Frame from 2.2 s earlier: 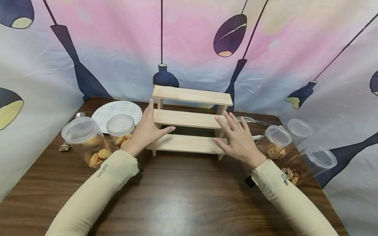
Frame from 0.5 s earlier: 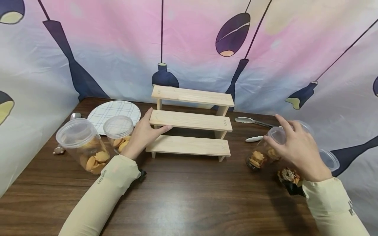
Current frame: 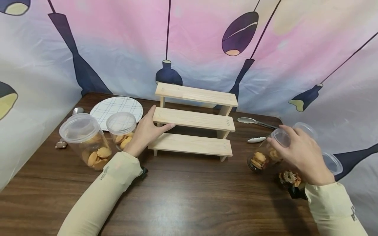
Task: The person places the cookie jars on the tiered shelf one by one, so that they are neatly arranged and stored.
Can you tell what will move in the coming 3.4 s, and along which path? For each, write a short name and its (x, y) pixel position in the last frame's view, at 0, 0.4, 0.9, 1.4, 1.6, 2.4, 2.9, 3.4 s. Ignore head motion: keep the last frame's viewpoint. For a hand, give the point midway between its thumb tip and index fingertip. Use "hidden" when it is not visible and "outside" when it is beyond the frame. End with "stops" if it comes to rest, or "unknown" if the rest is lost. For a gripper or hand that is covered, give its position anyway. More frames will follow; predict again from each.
tall clear jar with a few flower-shaped cookies: (268, 151) (268, 151) (268, 151) (268, 150) (269, 147) (260, 116) (241, 94) (219, 77)
right hand: (271, 132) (271, 133) (271, 133) (271, 131) (271, 128) (261, 92) (240, 69) (215, 49)

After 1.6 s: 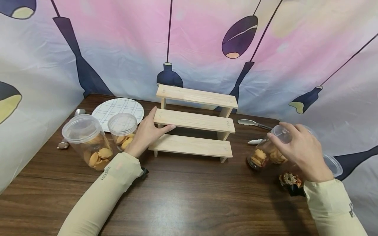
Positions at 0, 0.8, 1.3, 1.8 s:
tall clear jar with a few flower-shaped cookies: (268, 148) (259, 117) (240, 96) (219, 79)
right hand: (271, 129) (260, 94) (240, 72) (215, 51)

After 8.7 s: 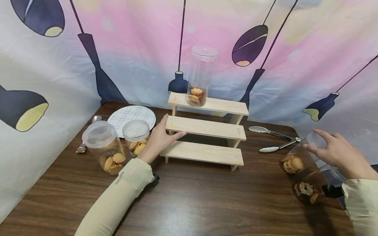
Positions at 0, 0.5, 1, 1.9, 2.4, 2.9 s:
tall clear jar with stacked round biscuits: (304, 153) (304, 152) (304, 151) (298, 123) (286, 100) (261, 83)
right hand: (308, 135) (307, 135) (310, 132) (301, 101) (288, 76) (260, 57)

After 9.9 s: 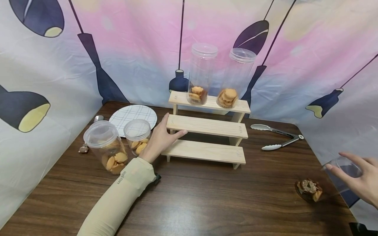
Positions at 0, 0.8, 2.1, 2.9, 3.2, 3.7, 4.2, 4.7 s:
clear jar with chocolate ring cookies: (327, 180) (326, 180) (311, 159) (280, 125) (259, 118) (225, 110) (204, 105) (195, 103)
right hand: (336, 156) (336, 155) (320, 138) (281, 102) (258, 95) (222, 87) (196, 82) (185, 82)

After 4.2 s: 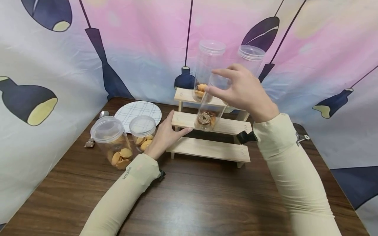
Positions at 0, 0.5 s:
clear jar with chocolate ring cookies: (213, 102) (202, 101)
right hand: (203, 79) (192, 79)

